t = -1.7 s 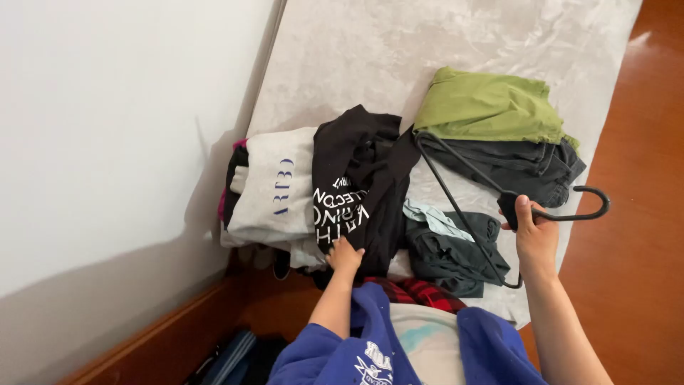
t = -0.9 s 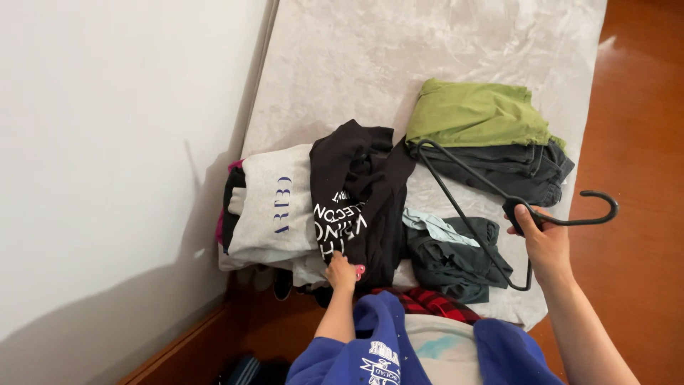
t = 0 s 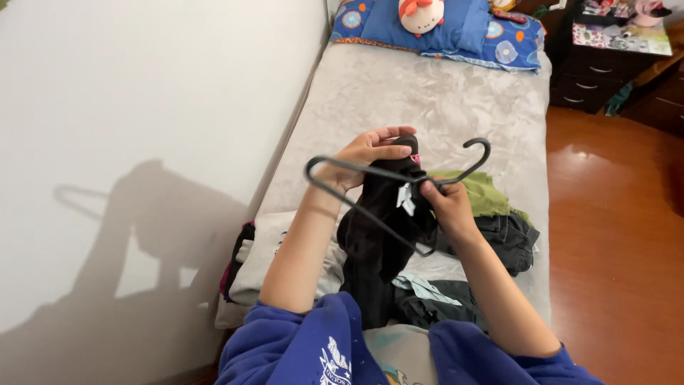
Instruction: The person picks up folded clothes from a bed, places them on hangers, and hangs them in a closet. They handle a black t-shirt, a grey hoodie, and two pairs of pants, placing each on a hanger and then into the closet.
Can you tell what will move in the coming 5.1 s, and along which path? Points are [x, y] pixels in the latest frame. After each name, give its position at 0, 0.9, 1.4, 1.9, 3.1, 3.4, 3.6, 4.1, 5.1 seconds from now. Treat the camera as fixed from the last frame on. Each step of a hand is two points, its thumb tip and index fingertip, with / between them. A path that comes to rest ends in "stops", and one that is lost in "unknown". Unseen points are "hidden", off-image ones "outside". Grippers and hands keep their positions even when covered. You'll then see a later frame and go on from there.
black plastic hanger: [401, 192] [452, 196] [524, 161] [423, 208] [448, 188] [437, 159] [428, 160] [440, 141] [624, 196]
black shirt with white lettering: [379, 225] [396, 244] [385, 238] [378, 237] [416, 234] [440, 228] [436, 231] [428, 217] [544, 231]
left hand: [411, 153]/[414, 136] [380, 177]/[385, 179] [407, 158]/[408, 164] [368, 157]/[373, 163] [347, 162]/[341, 178] [398, 172]/[391, 171] [408, 169]/[402, 157] [403, 143]/[396, 143] [394, 289]/[382, 276]
right hand: [419, 184]/[423, 194] [460, 182]/[452, 196] [558, 161]/[523, 161] [434, 207]/[432, 208] [478, 192]/[480, 184] [455, 161]/[458, 155] [437, 164]/[443, 160] [544, 161]/[527, 146] [652, 191]/[645, 195]

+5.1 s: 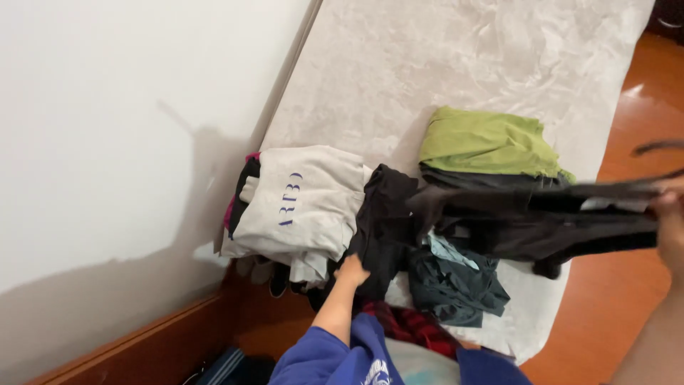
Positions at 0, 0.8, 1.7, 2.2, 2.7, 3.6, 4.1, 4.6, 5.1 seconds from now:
black plastic hanger: [631, 192] [559, 239] [546, 173] [515, 219] [416, 253] [447, 278] [471, 292] [419, 256] [441, 275]
black shirt with white lettering: [534, 225] [499, 210] [488, 243] [483, 276] [360, 308] [439, 302] [397, 314] [407, 298] [391, 308]
dark zip-up hoodie: [379, 230] [380, 211] [313, 145] [259, 205] [367, 181] [424, 242] [363, 170] [369, 166] [411, 256]
left hand: [369, 272]/[356, 257] [392, 199]/[370, 197] [290, 140]/[276, 108] [196, 129]/[171, 98] [374, 111]/[374, 92] [460, 195]/[470, 173] [442, 36]/[426, 7] unknown
right hand: [665, 192]/[653, 193] [563, 242]/[564, 242] [588, 191]/[584, 190] [576, 204]/[550, 217] [422, 207]/[437, 157] [486, 217]/[493, 186] [502, 238]/[484, 258] [430, 210]/[445, 206] [483, 219]/[480, 198]

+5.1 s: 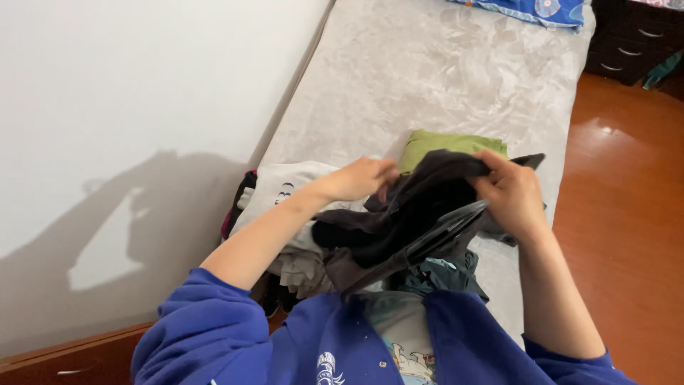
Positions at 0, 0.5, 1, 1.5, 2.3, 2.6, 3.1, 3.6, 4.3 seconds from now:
black plastic hanger: [438, 235] [479, 223] [589, 155] [454, 122] [334, 131] [312, 170] [279, 211] [264, 199] [292, 80]
black shirt with white lettering: [395, 267] [413, 265] [493, 224] [425, 212] [372, 237] [344, 233] [362, 252] [347, 250] [336, 187]
dark zip-up hoodie: [411, 209] [420, 197] [352, 150] [330, 196] [291, 200] [343, 170] [307, 170] [306, 182] [437, 96]
left hand: [398, 183]/[402, 180] [403, 156]/[409, 156] [365, 32]/[378, 63] [430, 137]/[393, 138] [281, 69]/[275, 110] [269, 123]/[266, 149] [215, 149]/[233, 165] [196, 137]/[221, 159] [274, 78]/[248, 110]
right hand: [471, 183]/[468, 166] [510, 169]/[510, 161] [628, 157]/[626, 157] [483, 119]/[501, 158] [346, 189]/[351, 155] [379, 164]/[374, 155] [351, 159]/[354, 145] [359, 193]/[354, 182] [515, 48]/[506, 51]

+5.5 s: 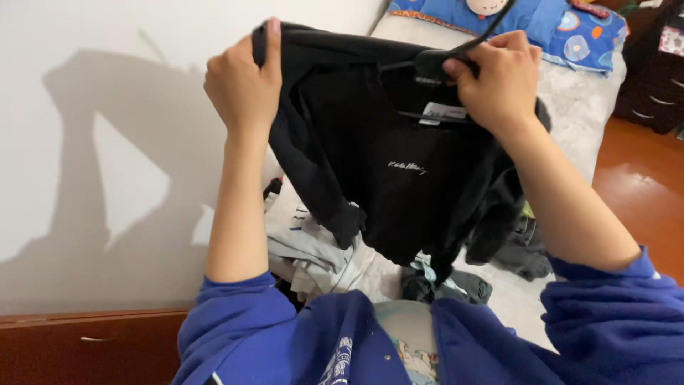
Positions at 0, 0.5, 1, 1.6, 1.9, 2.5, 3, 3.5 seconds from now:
black plastic hanger: [433, 66] [445, 65] [422, 73] [408, 84] [403, 82] [396, 79] [454, 75] [437, 84]
black shirt with white lettering: [401, 182] [428, 175] [413, 185] [399, 198] [397, 189] [407, 191] [424, 194] [419, 188]
dark zip-up hoodie: [321, 139] [358, 154] [351, 169] [343, 178] [338, 179] [340, 187] [358, 160] [337, 170]
left hand: [283, 33]/[273, 63] [365, 98]/[351, 76] [379, 74]/[370, 68] [391, 102]/[351, 97] [388, 101]/[349, 98] [377, 98]/[336, 104] [364, 108]/[355, 79] [316, 120]/[305, 95]
right hand: [446, 69]/[463, 69] [464, 61]/[477, 62] [432, 70]/[445, 66] [469, 116]/[497, 115] [488, 89]/[508, 89] [523, 76]/[511, 107] [462, 79]/[482, 82] [452, 82]/[457, 76]

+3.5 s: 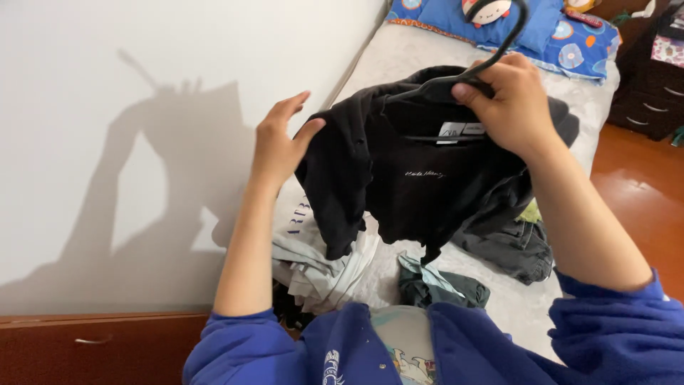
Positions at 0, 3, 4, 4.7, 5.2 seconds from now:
black plastic hanger: [444, 90] outside outside outside outside
black shirt with white lettering: [422, 192] outside outside outside hidden
dark zip-up hoodie: [342, 171] outside outside outside outside
left hand: [323, 122]/[313, 98] outside outside outside outside
right hand: [458, 89]/[464, 83] outside outside outside outside

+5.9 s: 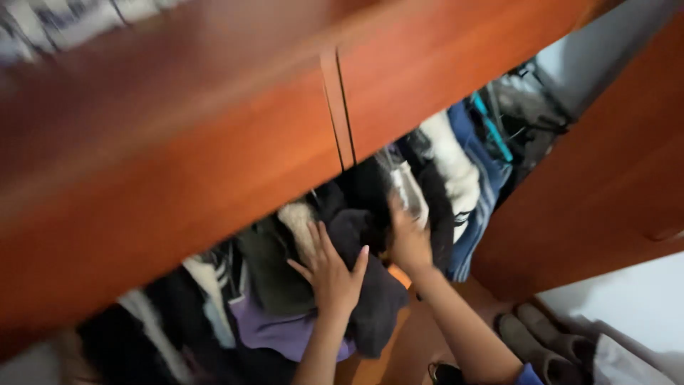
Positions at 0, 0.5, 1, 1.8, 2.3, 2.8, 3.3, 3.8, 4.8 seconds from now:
grey plastic hanger: hidden hidden hidden [493, 125] [499, 160] [486, 126] [664, 375] outside outside
white fleece jacket: [451, 171] [451, 171] [476, 175] [442, 188] [480, 184] stops
left hand: [366, 248]/[319, 223] [424, 250]/[412, 201] [504, 197]/[510, 153] [515, 163]/[464, 174] [490, 116]/[482, 137] [482, 146]/[477, 129] outside outside outside
right hand: [398, 228]/[393, 192] [487, 362]/[501, 325] outside/[627, 376] outside outside outside outside outside outside

